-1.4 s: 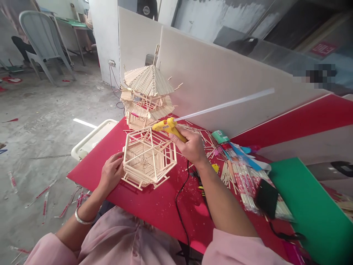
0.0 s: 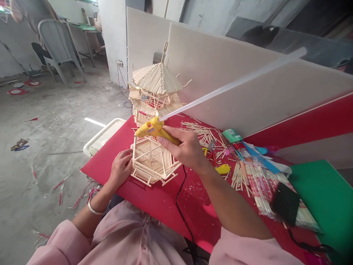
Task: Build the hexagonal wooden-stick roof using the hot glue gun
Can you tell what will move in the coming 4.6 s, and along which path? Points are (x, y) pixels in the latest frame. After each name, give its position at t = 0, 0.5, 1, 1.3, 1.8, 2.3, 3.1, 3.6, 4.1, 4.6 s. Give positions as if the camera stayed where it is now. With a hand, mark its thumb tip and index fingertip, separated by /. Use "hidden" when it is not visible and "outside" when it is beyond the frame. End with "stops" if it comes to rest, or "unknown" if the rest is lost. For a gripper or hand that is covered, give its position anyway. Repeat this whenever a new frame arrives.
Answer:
yellow hot glue gun: (153, 129) (143, 133) (145, 124) (153, 126) (148, 129) (182, 140) (218, 179) (194, 193) (203, 198) (204, 203)
left hand: (132, 157)/(137, 159) (133, 158)/(137, 159) (133, 158)/(136, 159) (133, 158)/(136, 157) (133, 158)/(136, 157) (134, 158)/(135, 155) (134, 166)/(135, 164) (135, 170)/(136, 169) (166, 201)/(165, 201) (185, 202)/(176, 201)
right hand: (158, 138)/(155, 129) (149, 139)/(146, 132) (149, 132)/(149, 128) (158, 135)/(155, 124) (154, 136)/(151, 130) (187, 150)/(182, 140) (222, 193)/(222, 182) (198, 206)/(197, 196) (211, 212)/(202, 206) (212, 219)/(202, 212)

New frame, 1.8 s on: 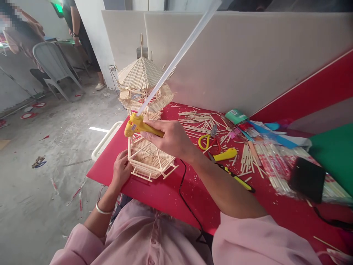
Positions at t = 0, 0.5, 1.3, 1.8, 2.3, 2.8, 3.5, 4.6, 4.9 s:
hexagonal wooden-stick frame: (150, 155) (153, 151) (154, 151) (153, 150) (155, 151) (155, 151) (155, 151) (156, 149) (155, 146)
yellow hot glue gun: (137, 126) (171, 131) (216, 164) (198, 182) (207, 186) (209, 191) (208, 190) (169, 191) (170, 187)
left hand: (133, 157)/(137, 156) (134, 158)/(135, 154) (135, 164)/(136, 163) (136, 169)/(137, 167) (167, 194)/(167, 194) (185, 192)/(177, 193) (181, 193)/(175, 201) (137, 174)/(140, 171) (147, 182)/(151, 177)
right hand: (143, 132)/(141, 127) (177, 140)/(173, 131) (222, 178)/(221, 167) (203, 195)/(202, 185) (216, 199)/(208, 194) (218, 206)/(209, 201) (218, 205)/(209, 199) (173, 203)/(172, 190) (170, 193)/(171, 182)

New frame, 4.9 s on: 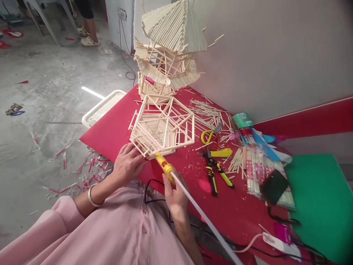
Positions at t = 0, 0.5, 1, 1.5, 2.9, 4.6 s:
yellow hot glue gun: (166, 169) (175, 165) (170, 165) (170, 165) (168, 138) hidden
left hand: (144, 159)/(148, 156) (143, 157)/(147, 154) (142, 156)/(147, 154) (142, 156)/(147, 155) (133, 141)/(134, 139) (131, 134)/(134, 131)
right hand: (166, 174)/(168, 165) (174, 174)/(174, 169) (173, 173)/(172, 168) (171, 174)/(172, 168) (166, 148)/(168, 143) unknown

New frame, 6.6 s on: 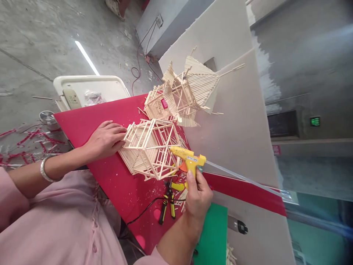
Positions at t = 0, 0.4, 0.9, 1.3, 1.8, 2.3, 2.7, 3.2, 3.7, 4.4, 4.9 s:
yellow hot glue gun: (190, 159) (193, 161) (191, 162) (199, 164) (175, 159) (197, 172) (185, 168) (181, 166) (198, 163) (193, 162) (192, 161)
left hand: (125, 138)/(126, 138) (124, 139)/(126, 139) (123, 140)/(127, 141) (123, 144)/(120, 148) (122, 145)/(122, 148) (122, 144)/(124, 147) (123, 142)/(125, 144) (123, 143)/(125, 143) (123, 142)/(124, 140) unknown
right hand: (189, 172)/(189, 165) (192, 175)/(195, 167) (188, 177)/(193, 168) (190, 179)/(199, 169) (172, 172)/(179, 161) (189, 189)/(202, 180) (182, 181)/(187, 174) (178, 179)/(179, 171) (196, 173)/(197, 168) (190, 171)/(194, 166) (190, 171)/(195, 167)

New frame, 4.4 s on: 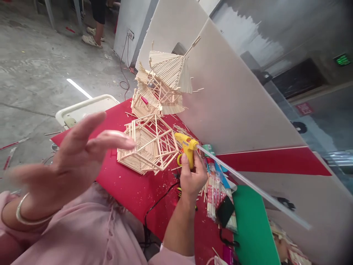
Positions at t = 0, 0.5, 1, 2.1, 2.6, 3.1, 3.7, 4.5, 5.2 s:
hexagonal wooden-stick frame: (148, 144) (148, 144) (148, 144) (146, 146) (146, 144) (146, 144) (146, 144) (147, 147) (148, 152)
yellow hot glue gun: (188, 145) (187, 144) (186, 148) (181, 148) (181, 147) (183, 141) (185, 154) (188, 160) (195, 179)
right hand: (185, 155)/(191, 150) (185, 154)/(193, 150) (185, 154)/(191, 148) (184, 148)/(181, 151) (183, 147)/(182, 148) (185, 141)/(182, 144) (187, 154)/(184, 155) (192, 166)/(187, 164) (198, 187)/(192, 183)

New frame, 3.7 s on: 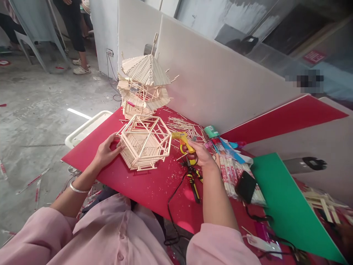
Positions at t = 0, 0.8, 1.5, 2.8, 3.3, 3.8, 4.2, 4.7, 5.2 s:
hexagonal wooden-stick frame: (145, 143) (146, 144) (148, 148) (148, 148) (150, 148) (150, 148) (150, 149) (148, 148) (153, 151)
yellow hot glue gun: (184, 141) (187, 145) (198, 161) (171, 124) (172, 125) (171, 125) (175, 124) (188, 143) (219, 163)
left hand: (124, 145)/(119, 134) (116, 139)/(117, 141) (122, 146)/(124, 147) (124, 151)/(125, 143) (125, 152)/(126, 142) (125, 151)/(126, 142) (125, 149)/(125, 143) (124, 149)/(124, 144) (114, 155)/(116, 157)
right hand: (185, 140)/(184, 142) (191, 149)/(188, 150) (202, 167)/(198, 165) (173, 127)/(173, 126) (174, 128)/(174, 127) (173, 127)/(174, 126) (177, 127)/(178, 125) (190, 147)/(188, 147) (214, 175)/(213, 169)

